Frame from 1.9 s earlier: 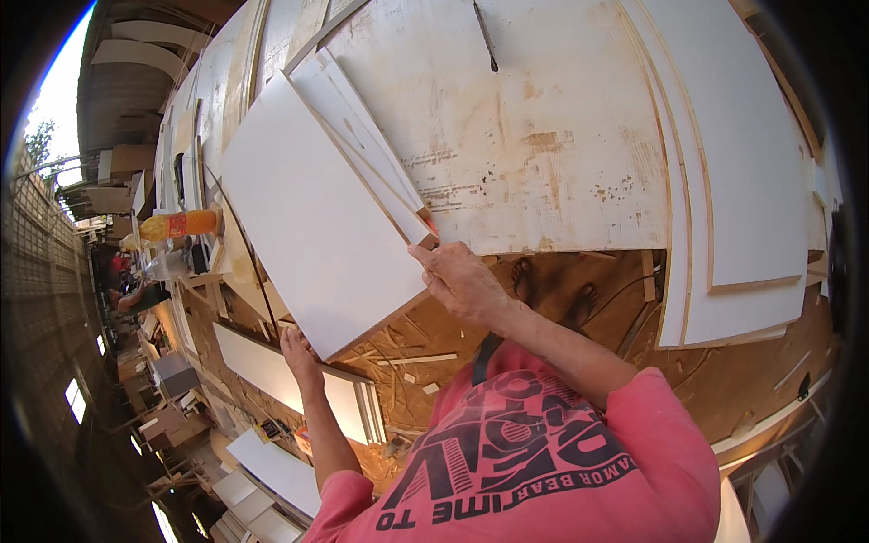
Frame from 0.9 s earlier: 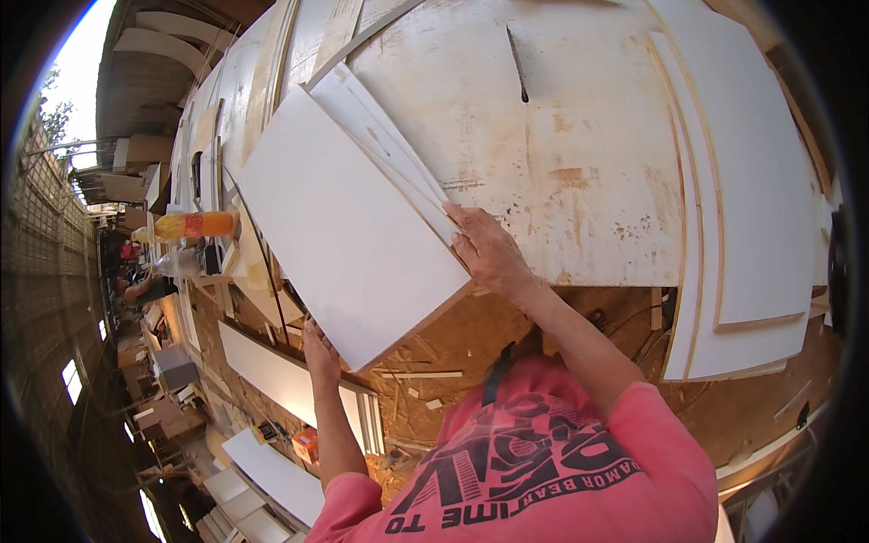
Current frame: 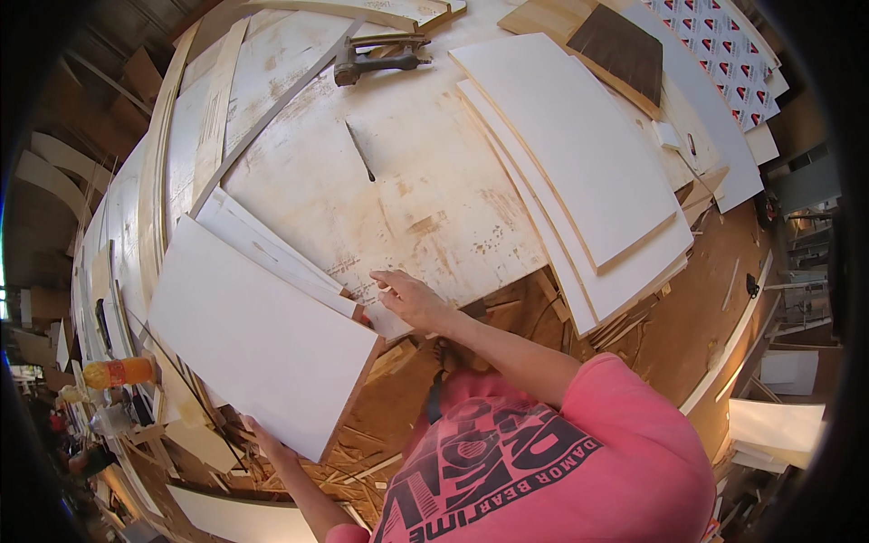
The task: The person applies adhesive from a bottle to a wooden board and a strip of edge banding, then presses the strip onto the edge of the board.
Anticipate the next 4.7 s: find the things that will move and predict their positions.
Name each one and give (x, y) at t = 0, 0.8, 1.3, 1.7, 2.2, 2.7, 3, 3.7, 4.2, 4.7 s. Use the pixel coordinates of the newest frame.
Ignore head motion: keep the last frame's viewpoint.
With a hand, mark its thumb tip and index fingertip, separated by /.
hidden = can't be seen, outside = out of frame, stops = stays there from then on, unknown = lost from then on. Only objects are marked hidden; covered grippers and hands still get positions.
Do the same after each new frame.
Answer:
left hand: (246, 416)/(258, 403) (201, 387)/(184, 376) (462, 312)/(438, 290) (464, 303)/(434, 286) (461, 297)/(428, 283) unknown
right hand: (383, 297)/(373, 274) (552, 245)/(562, 211) (571, 295)/(561, 274) (610, 297)/(598, 278) (623, 298)/(612, 280) (624, 298)/(612, 281) (622, 298)/(610, 283) (617, 301)/(605, 284) (623, 304)/(613, 289) (618, 309)/(606, 290)

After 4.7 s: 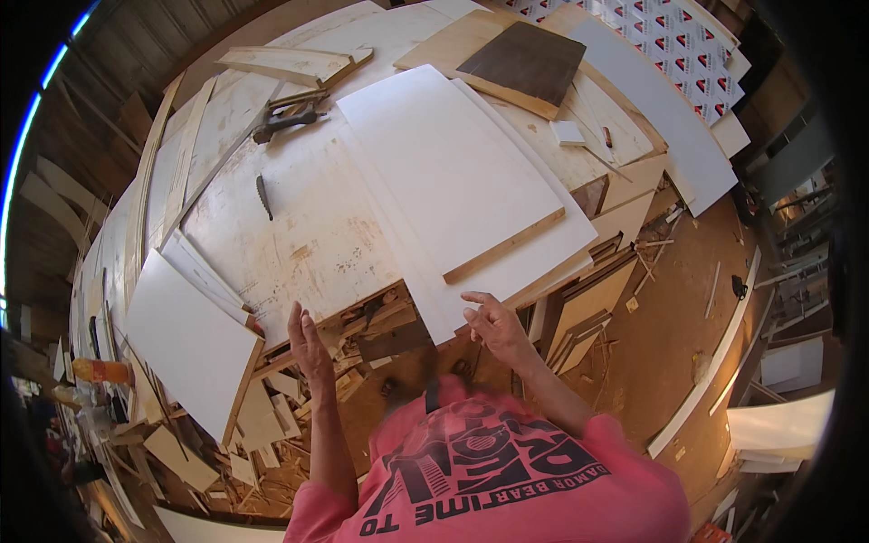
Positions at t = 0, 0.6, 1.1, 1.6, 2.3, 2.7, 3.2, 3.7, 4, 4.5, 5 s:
left hand: (308, 318)/(300, 303) (259, 402)/(259, 332) (310, 468)/(293, 393) (287, 420)/(278, 379) (330, 427)/(328, 421) (314, 430)/(319, 429) (316, 420)/(320, 421) (321, 426)/(322, 422) (321, 418)/(325, 420) (321, 423)/(323, 425) (321, 424)/(324, 428)
right hand: (466, 315)/(464, 298) (279, 369)/(282, 338) (290, 331)/(282, 309) (326, 355)/(324, 337) (412, 369)/(411, 351) (473, 404)/(476, 389) (468, 402)/(473, 392) (469, 402)/(474, 391) stops

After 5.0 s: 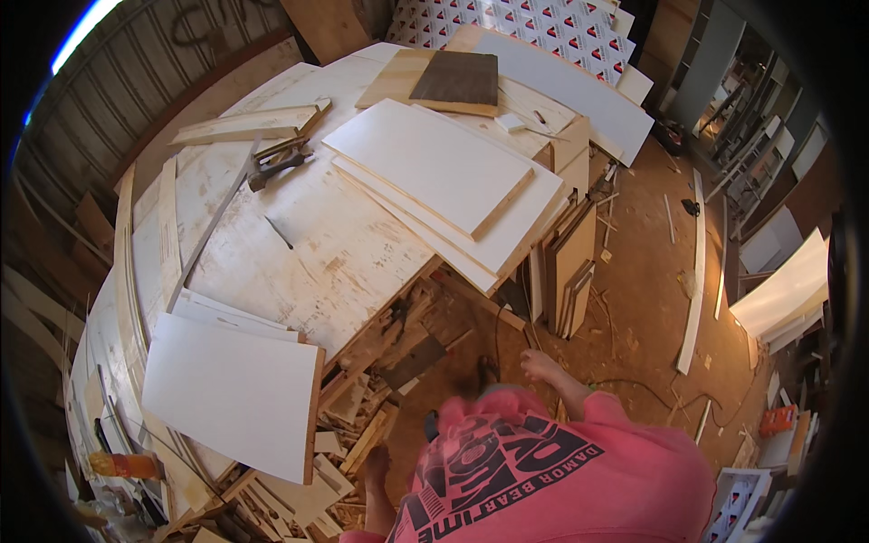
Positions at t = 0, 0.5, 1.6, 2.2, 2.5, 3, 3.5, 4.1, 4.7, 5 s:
dark edge banding strip: (206, 232) (206, 232) (206, 232) (206, 232) (206, 232) (206, 232) (206, 232) (206, 232) (199, 268) (162, 251)
left hand: (384, 450)/(388, 454) (384, 450)/(389, 452) (396, 427)/(400, 430) (442, 393)/(440, 396) (419, 385)/(419, 384) (188, 441)/(184, 436) (182, 396)/(170, 390) (243, 370)/(223, 360) (245, 369)/(229, 361) (240, 364)/(227, 358)
right hand: (522, 366)/(521, 357) (523, 366)/(521, 358) (546, 328)/(544, 323) (543, 269)/(542, 275) (545, 308)/(545, 307) (519, 339)/(523, 337) (400, 361)/(410, 361) (203, 274)/(198, 263) (201, 271)/(190, 267) (170, 238)/(157, 232)

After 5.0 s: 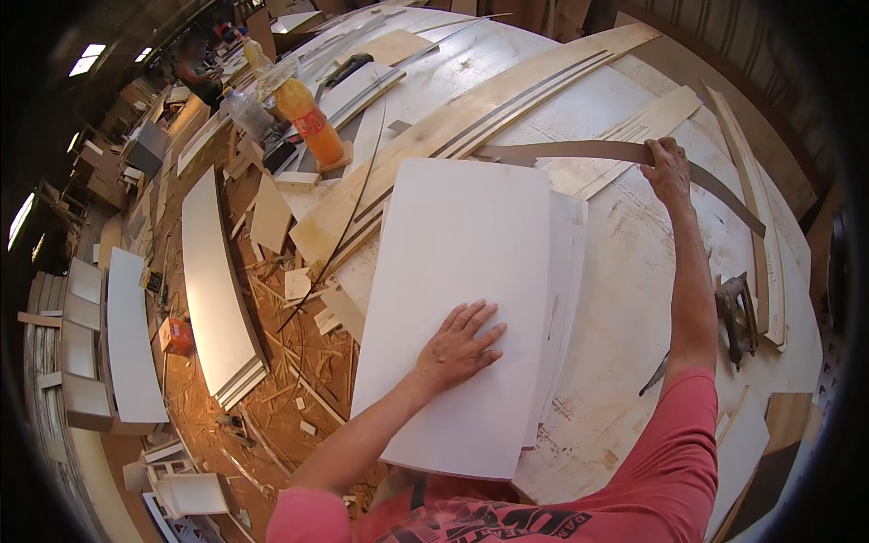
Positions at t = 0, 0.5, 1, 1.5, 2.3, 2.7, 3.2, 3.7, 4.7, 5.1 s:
dark edge banding strip: (625, 151) (687, 133) (634, 51) (348, 259) (365, 185) (384, 185) (327, 219) (326, 236) stops
left hand: (497, 353)/(503, 326) (499, 345)/(502, 318) (367, 302)/(320, 239) (231, 329)/(229, 308) (303, 252)/(316, 267) (313, 246)/(322, 259) (254, 319)/(256, 303) (244, 447)/(266, 431) (174, 490)/(176, 471) (173, 486)/(182, 465)
right hand: (647, 169)/(649, 143) (797, 174)/(797, 150) unknown

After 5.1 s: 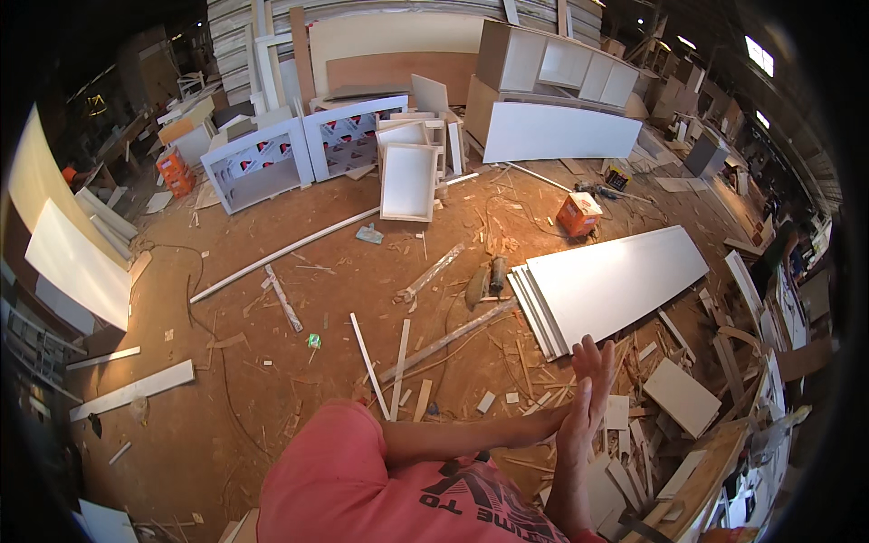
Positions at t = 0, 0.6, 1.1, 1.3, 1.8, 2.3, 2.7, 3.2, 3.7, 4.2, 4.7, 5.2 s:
left hand: (576, 406)/(587, 411) (594, 386)/(596, 354) (556, 338)/(575, 336) (579, 347)/(598, 346) (597, 398)/(613, 387) (590, 347)/(623, 336) (595, 348)/(628, 342) (596, 351)/(617, 342) (632, 365)/(657, 369) (674, 510)/(685, 499) outside outside
right hand: (588, 380)/(608, 342) (591, 393)/(618, 350) (518, 421)/(564, 384) (534, 431)/(583, 397) (589, 417)/(624, 384) (556, 423)/(618, 384) (552, 433)/(606, 392) (557, 421)/(604, 381) (559, 462)/(604, 435) outside unknown

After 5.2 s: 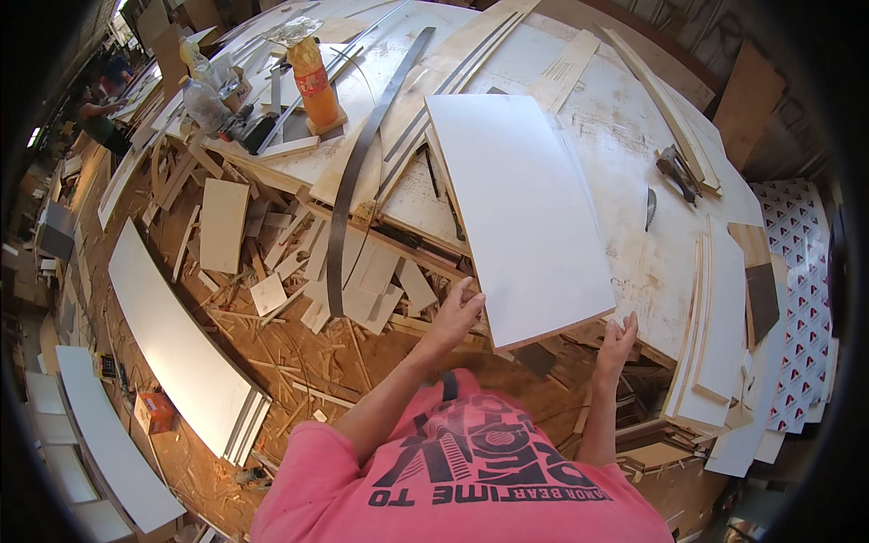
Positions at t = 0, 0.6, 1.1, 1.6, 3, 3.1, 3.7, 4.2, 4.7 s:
white laminated board: (523, 217) (519, 203) (531, 193) (526, 198) stops
left hand: (480, 294)/(469, 280) (494, 268)/(483, 261) (503, 262)/(496, 250) (451, 263)/(461, 253) (556, 355)/(549, 352) (567, 355)/(559, 351) (598, 393)/(593, 387) (597, 384)/(591, 378) (562, 356)/(564, 360)
right hand: (612, 321)/(628, 311) (602, 328)/(599, 323) (602, 307)/(610, 308) (586, 328)/(600, 317) (560, 395)/(577, 355) (585, 400)/(610, 363) (604, 426)/(629, 395) (591, 416)/(626, 386) (595, 387)/(613, 342)

